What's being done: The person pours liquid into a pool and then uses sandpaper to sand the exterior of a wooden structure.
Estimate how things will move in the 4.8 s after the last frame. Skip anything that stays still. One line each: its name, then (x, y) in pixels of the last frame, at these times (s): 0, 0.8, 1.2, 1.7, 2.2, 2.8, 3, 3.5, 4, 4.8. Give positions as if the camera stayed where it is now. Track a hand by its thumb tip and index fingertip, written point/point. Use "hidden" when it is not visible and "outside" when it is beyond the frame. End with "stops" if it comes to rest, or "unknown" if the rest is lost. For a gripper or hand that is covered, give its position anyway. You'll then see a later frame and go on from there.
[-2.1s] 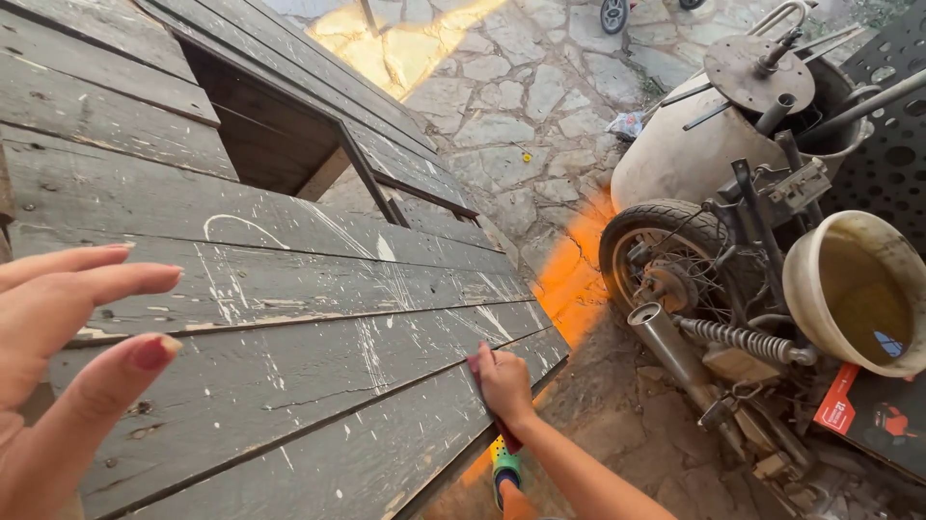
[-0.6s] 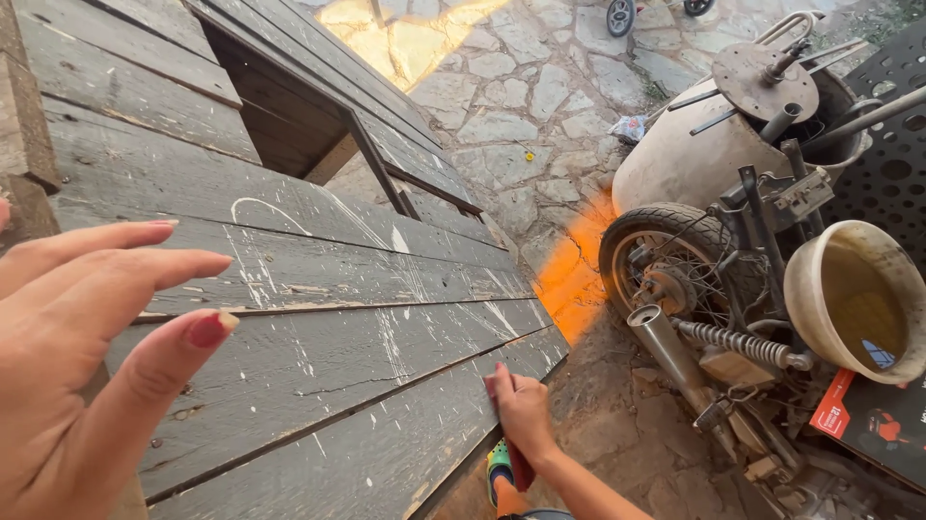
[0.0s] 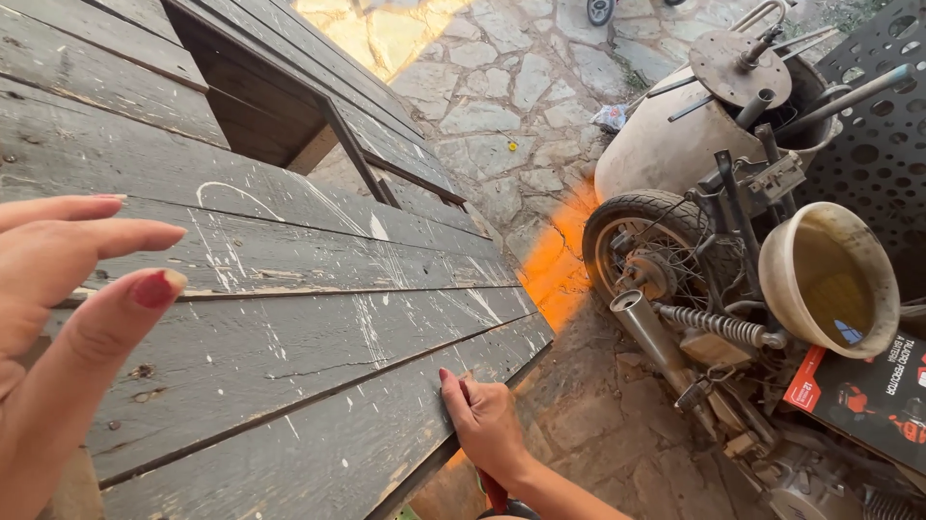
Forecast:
dark red folded sandpaper: (492, 488) (510, 441) (509, 457) (512, 445) (492, 436) (462, 480) (480, 437) (502, 393) (493, 417) (443, 492)
left hand: (147, 278)/(175, 247) (156, 267)/(172, 243) (159, 271)/(173, 241) (171, 280)/(175, 245) (179, 278)/(180, 241) (182, 292)/(186, 259) (169, 282)/(180, 247) (142, 285)/(169, 240) unknown
right hand: (450, 376)/(462, 423) (479, 354)/(493, 393) (475, 359)/(491, 397) (476, 351)/(491, 390) (462, 343)/(473, 384) (406, 347)/(437, 393) (435, 334)/(449, 378) (485, 327)/(486, 359) (463, 322)/(474, 362) (358, 358)/(400, 398)

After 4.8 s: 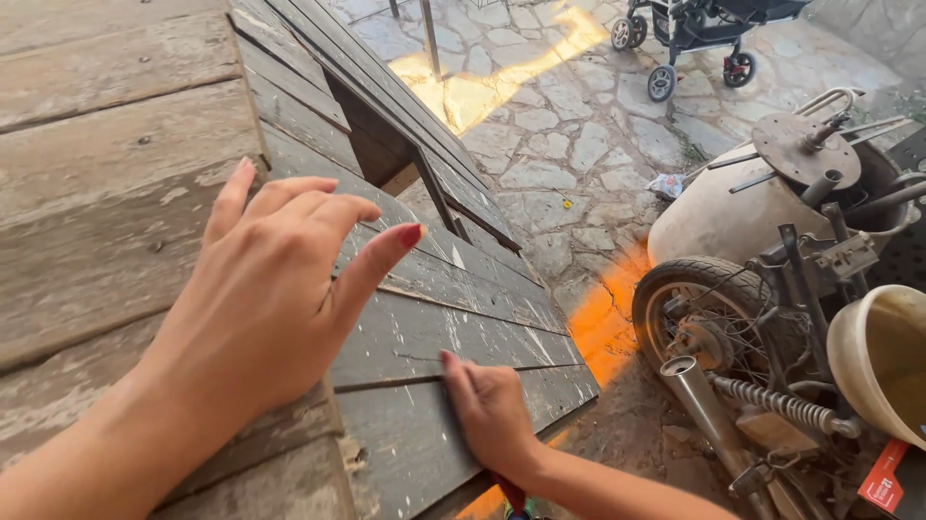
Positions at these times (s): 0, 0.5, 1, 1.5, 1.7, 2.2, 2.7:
left hand: (409, 244)/(377, 223) (413, 246)/(375, 220) (411, 240)/(371, 249) (410, 245)/(374, 245) (413, 247)/(377, 244) (411, 254)/(380, 225) (416, 251)/(386, 227)
right hand: (446, 359)/(478, 400) (447, 359)/(482, 408) (452, 341)/(486, 378) (452, 368)/(490, 400) (434, 351)/(475, 386) (422, 381)/(468, 412) (389, 366)/(437, 400)

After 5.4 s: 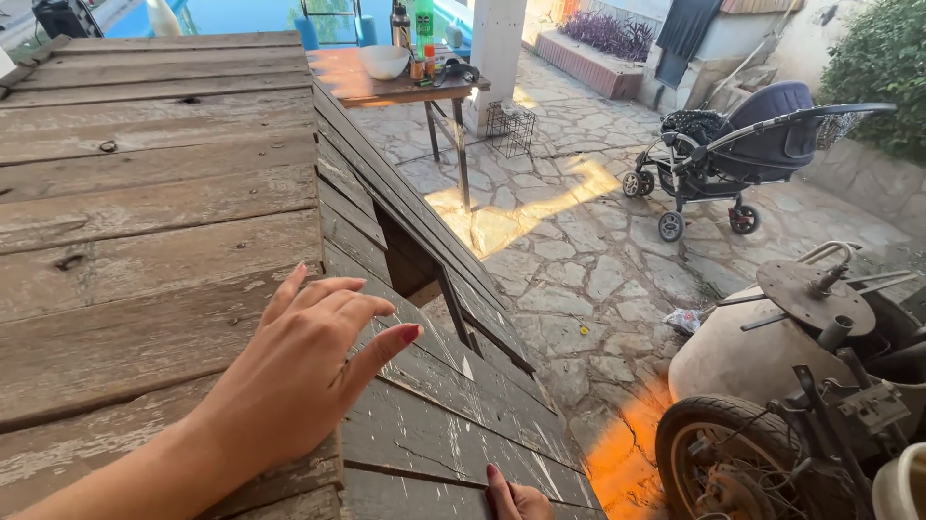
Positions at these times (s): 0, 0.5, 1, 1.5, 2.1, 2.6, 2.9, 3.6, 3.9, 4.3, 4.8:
dark red folded sandpaper: hidden (503, 492) (510, 505) (507, 482) (495, 468) (483, 456) (491, 453) (509, 460) (511, 463) (516, 469) (524, 472)
right hand: (488, 465)/(514, 507) (506, 485)/(499, 494) (499, 500)/outside (497, 482)/(508, 519) (486, 472)/(498, 505) (473, 457)/(487, 490) (481, 455)/(488, 487) (497, 453)/(511, 483) (509, 450)/(516, 488) (509, 464)/(524, 499) (516, 467)/(528, 502)

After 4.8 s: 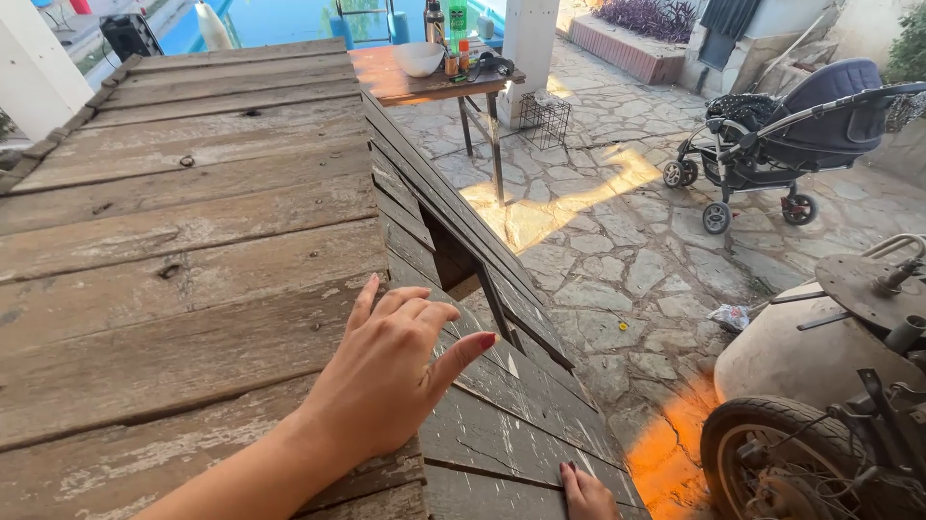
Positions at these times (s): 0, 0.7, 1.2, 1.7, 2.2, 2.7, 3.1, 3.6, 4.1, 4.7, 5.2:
dark red folded sandpaper: (570, 468) (572, 478) (568, 468) (567, 466) (542, 462) (551, 457) (565, 475) (566, 480) (578, 487) (572, 483) (596, 491)
right hand: (563, 463)/(575, 497) (565, 471)/(575, 502) (564, 462)/(569, 498) (562, 461)/(560, 489) (535, 461)/(546, 497) (545, 457)/(552, 489) (560, 472)/(549, 487) (557, 479)/(561, 515) (570, 482)/(573, 519) (565, 481)/(578, 514) (590, 484)/(591, 519)

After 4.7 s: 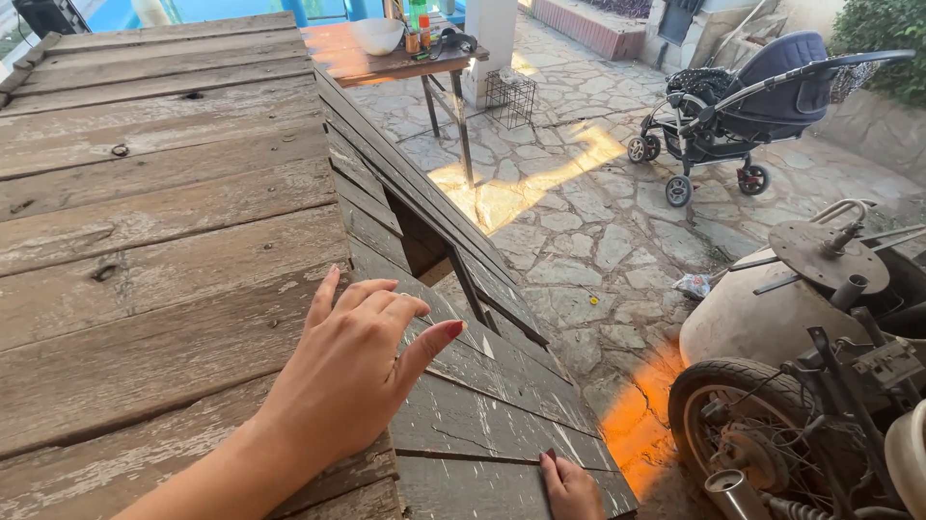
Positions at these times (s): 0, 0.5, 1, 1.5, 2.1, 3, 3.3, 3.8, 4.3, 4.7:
dark red folded sandpaper: (550, 456) (574, 462) (551, 458) (564, 465) (536, 459) (530, 459) (518, 456) (496, 487) outside outside
right hand: (543, 455)/(557, 486) (567, 456)/(570, 490) (546, 456)/(555, 489) (559, 461)/(563, 491) (532, 457)/(541, 495) (520, 462)/(522, 498) (509, 457)/(514, 498) (483, 461)/(500, 501) (504, 454)/(518, 495) (502, 446)/(517, 487)

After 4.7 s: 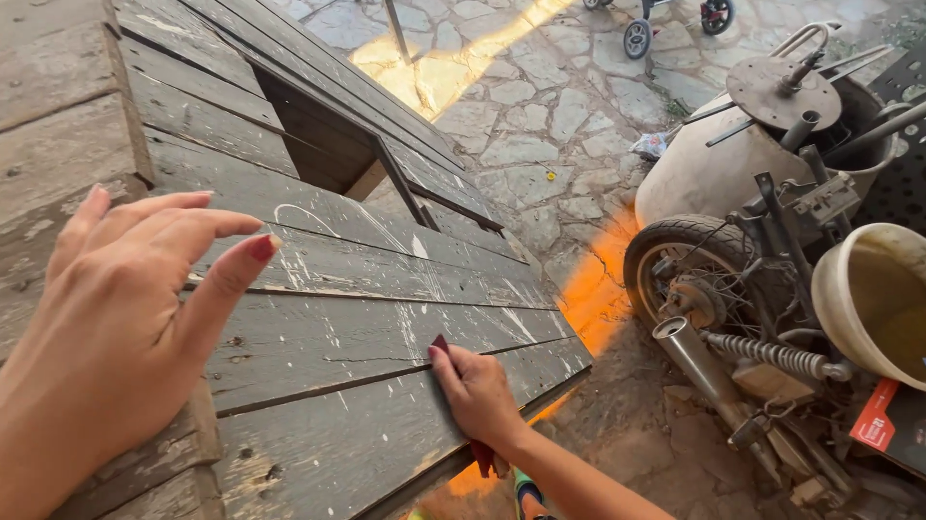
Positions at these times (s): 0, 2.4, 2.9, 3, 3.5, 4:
dark red folded sandpaper: (480, 452) (522, 417) (513, 399) (511, 437) (501, 420) (491, 411)
right hand: (434, 351)/(454, 387) (509, 343)/(515, 371) (500, 336)/(507, 365) (488, 345)/(501, 375) (472, 336)/(486, 367) (456, 334)/(475, 362)

